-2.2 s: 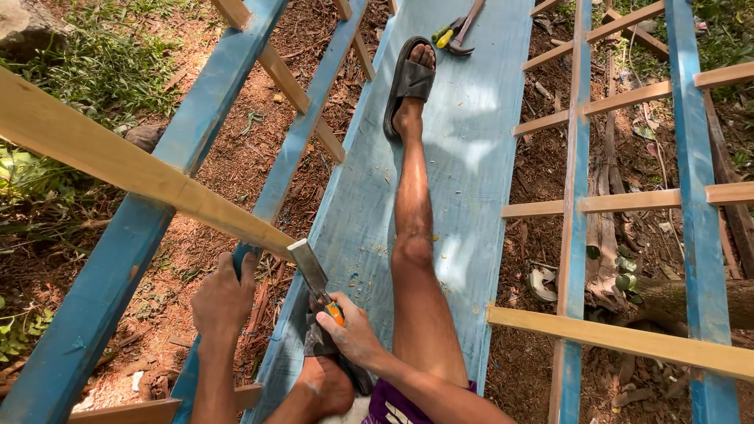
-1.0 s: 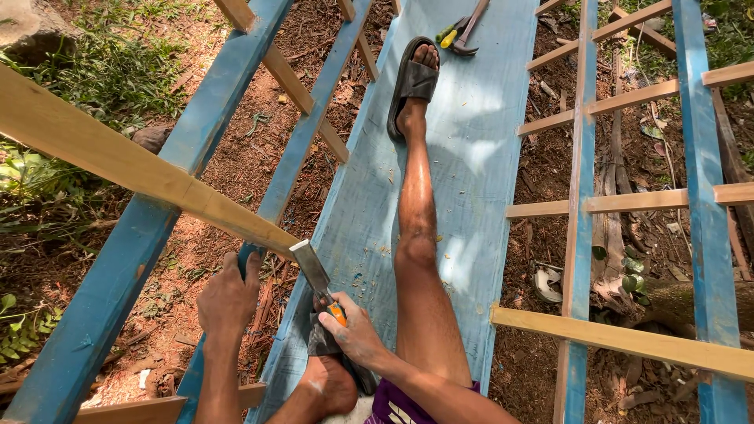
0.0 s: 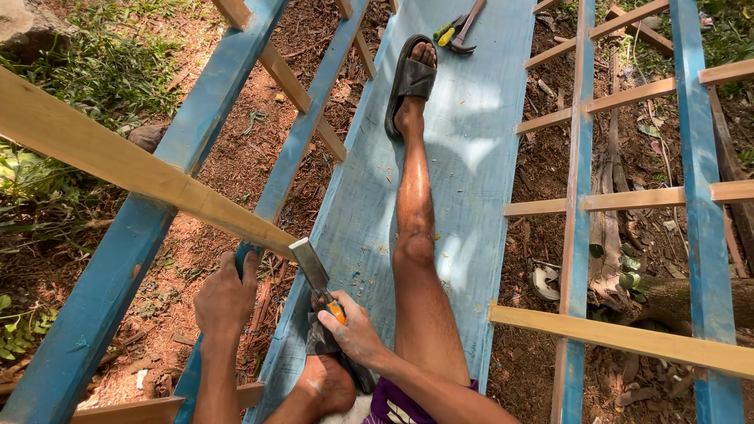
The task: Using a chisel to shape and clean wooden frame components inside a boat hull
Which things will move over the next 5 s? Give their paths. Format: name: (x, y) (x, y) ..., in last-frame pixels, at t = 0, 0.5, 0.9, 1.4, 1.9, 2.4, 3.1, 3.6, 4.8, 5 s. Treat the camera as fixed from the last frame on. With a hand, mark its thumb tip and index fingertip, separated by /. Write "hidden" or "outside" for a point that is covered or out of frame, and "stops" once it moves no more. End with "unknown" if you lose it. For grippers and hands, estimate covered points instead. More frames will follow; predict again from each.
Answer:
chisel with orange and teal handle: (320, 289) (320, 289) (320, 290) (320, 290) (319, 290) (320, 290) (321, 289) (317, 286) (325, 268) (302, 258)
left hand: (252, 256)/(240, 273) (251, 256)/(241, 274) (249, 255)/(240, 273) (246, 254)/(240, 274) (246, 254)/(239, 273) (247, 255)/(239, 274) (246, 254)/(238, 275) (262, 288)/(240, 266) (219, 225)/(233, 236) (209, 224)/(192, 228)
right hand: (322, 313)/(316, 307) (322, 312)/(317, 307) (323, 312)/(317, 306) (321, 313)/(317, 307) (320, 313)/(316, 307) (321, 314)/(318, 308) (321, 313)/(318, 308) (322, 310)/(322, 291) (334, 292)/(327, 274) (312, 280)/(303, 258)

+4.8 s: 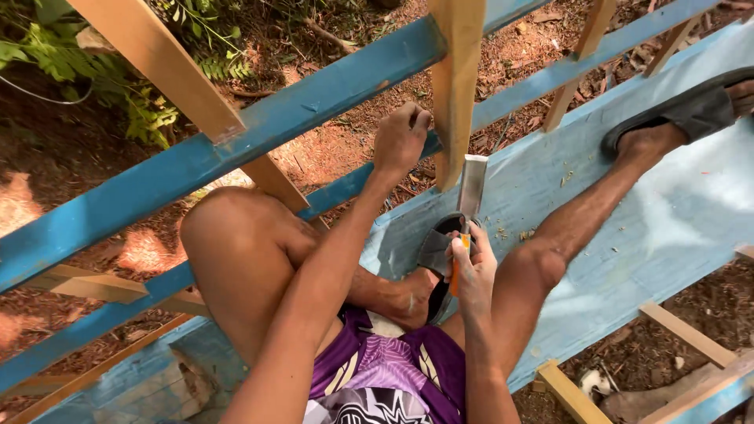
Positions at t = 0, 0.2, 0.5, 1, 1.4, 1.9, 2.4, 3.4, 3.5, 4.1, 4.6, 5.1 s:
chisel with orange and teal handle: (468, 218) (467, 195) (476, 179) (428, 174) (386, 148) (374, 140) (374, 133) (379, 128) (374, 131) (356, 126) (368, 141) (362, 137)
left hand: (425, 110)/(425, 128) (429, 103)/(408, 94) (446, 68)/(437, 92) (403, 94)/(415, 103) (364, 173)/(359, 148) (340, 173)/(321, 154) (340, 158)/(321, 141) (332, 167)/(318, 137) (324, 175)/(328, 149) (333, 141)/(322, 127) (341, 142)/(338, 127) (347, 153)/(349, 131)
right hand: (458, 242)/(463, 223) (458, 219)/(466, 195) (466, 203)/(472, 177) (428, 188)/(415, 191) (389, 162)/(361, 163) (382, 155)/(352, 154) (382, 144)/(352, 143) (391, 124)/(359, 127) (388, 118)/(359, 128) (373, 113)/(347, 118) (381, 128)/(356, 141) (378, 121)/(349, 133)

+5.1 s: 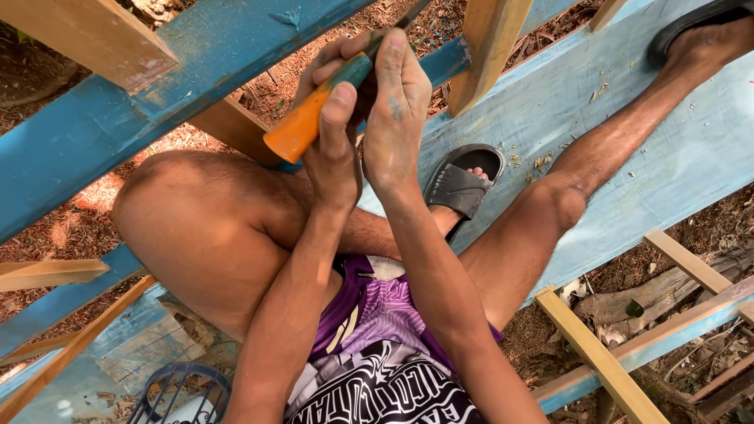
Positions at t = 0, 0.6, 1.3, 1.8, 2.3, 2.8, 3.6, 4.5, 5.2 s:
chisel with orange and teal handle: (365, 59) (373, 58) (375, 60) (374, 60) (349, 49) (424, 101) (507, 164) (503, 178) (640, 133)
left hand: (343, 86)/(341, 45) (351, 96)/(342, 51) (350, 94)/(355, 53) (359, 105)/(361, 75) (373, 94)/(371, 61) (399, 133)/(392, 91) outside (425, 23)/(427, 18) (547, 69)/(527, 85)
right hand: (396, 37)/(346, 55) (406, 40)/(356, 59) (409, 39)/(362, 58) (416, 32)/(362, 55) (394, 22)/(370, 56) (432, 97)/(402, 100) (506, 167)/(486, 169) (499, 177)/(479, 178) (600, 169)/(616, 113)

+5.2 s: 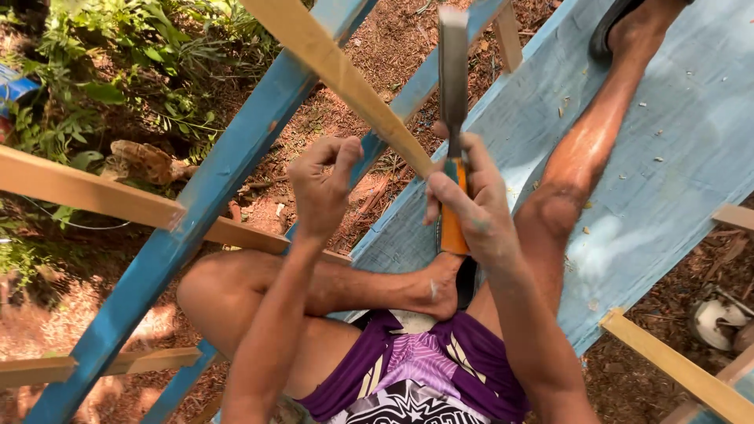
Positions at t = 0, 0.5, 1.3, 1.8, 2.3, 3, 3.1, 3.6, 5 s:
chisel with orange and teal handle: (454, 141) (438, 75) (409, 82) (428, 66) (401, 97) (487, 187) (480, 193) (428, 193) (384, 154)
left hand: (350, 136)/(355, 148) (330, 93)/(277, 83) (333, 78)/(275, 82) (341, 78)/(283, 82) (338, 76)/(281, 75) (324, 93)/(283, 81) (324, 92)/(284, 83) (337, 57)/(217, 14) (253, 311)/(207, 298)
right hand: (432, 175)/(438, 136) (456, 103)/(445, 81) (426, 106)/(416, 90) (446, 78)/(431, 64) (413, 126)/(412, 96) (461, 189)/(454, 208) (453, 193)/(450, 215) (421, 194)/(422, 214) (371, 151)/(376, 170)

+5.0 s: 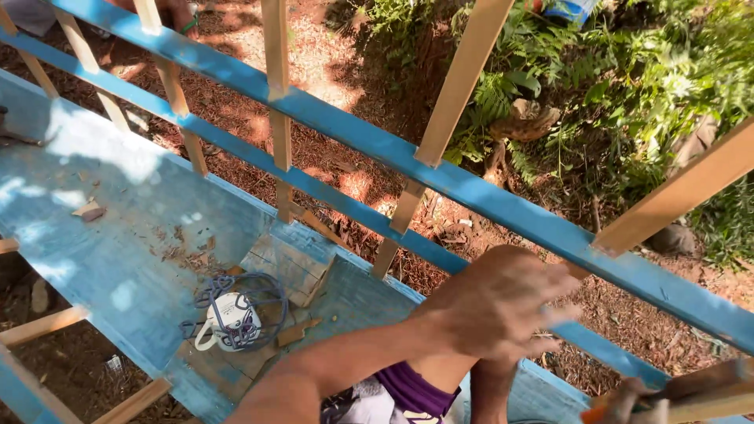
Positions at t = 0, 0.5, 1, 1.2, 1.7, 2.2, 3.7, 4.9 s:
chisel with orange and teal handle: (662, 396) (627, 374) (581, 346) (559, 333) (401, 231) (345, 190) (341, 183) (334, 190)
left hand: (551, 340)/(573, 307) (334, 136)/(353, 136) (322, 258)/(309, 276) (181, 213)/(191, 224) (195, 268)/(159, 266) (192, 243)/(153, 252) (195, 244)/(160, 248) (195, 249)/(159, 251)

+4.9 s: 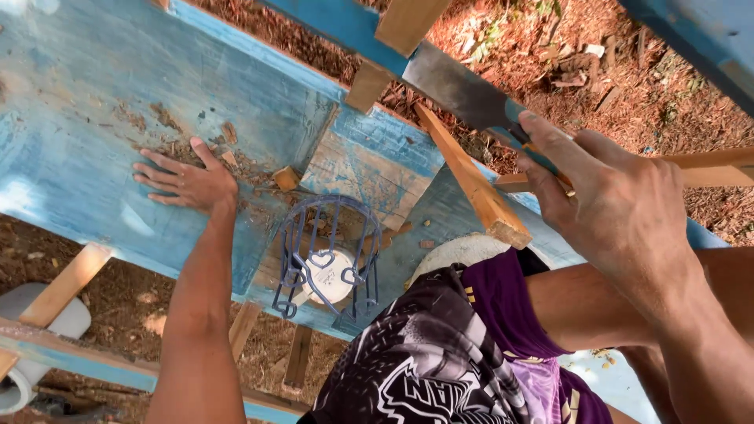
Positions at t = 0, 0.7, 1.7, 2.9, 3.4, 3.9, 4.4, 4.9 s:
chisel with orange and teal handle: (504, 122) (534, 128) (557, 113) hidden hidden (473, 23) (422, 9) (430, 32)
left hand: (194, 139)/(143, 153) (195, 137)/(144, 150) (198, 138)/(147, 150) (195, 132)/(146, 144) (192, 128)/(142, 140) (184, 126)/(134, 139) (191, 130)/(140, 142) (192, 135)/(141, 146)
right hand: (527, 163)/(527, 113) (547, 162)/(558, 122) (561, 152)/(584, 110) unknown

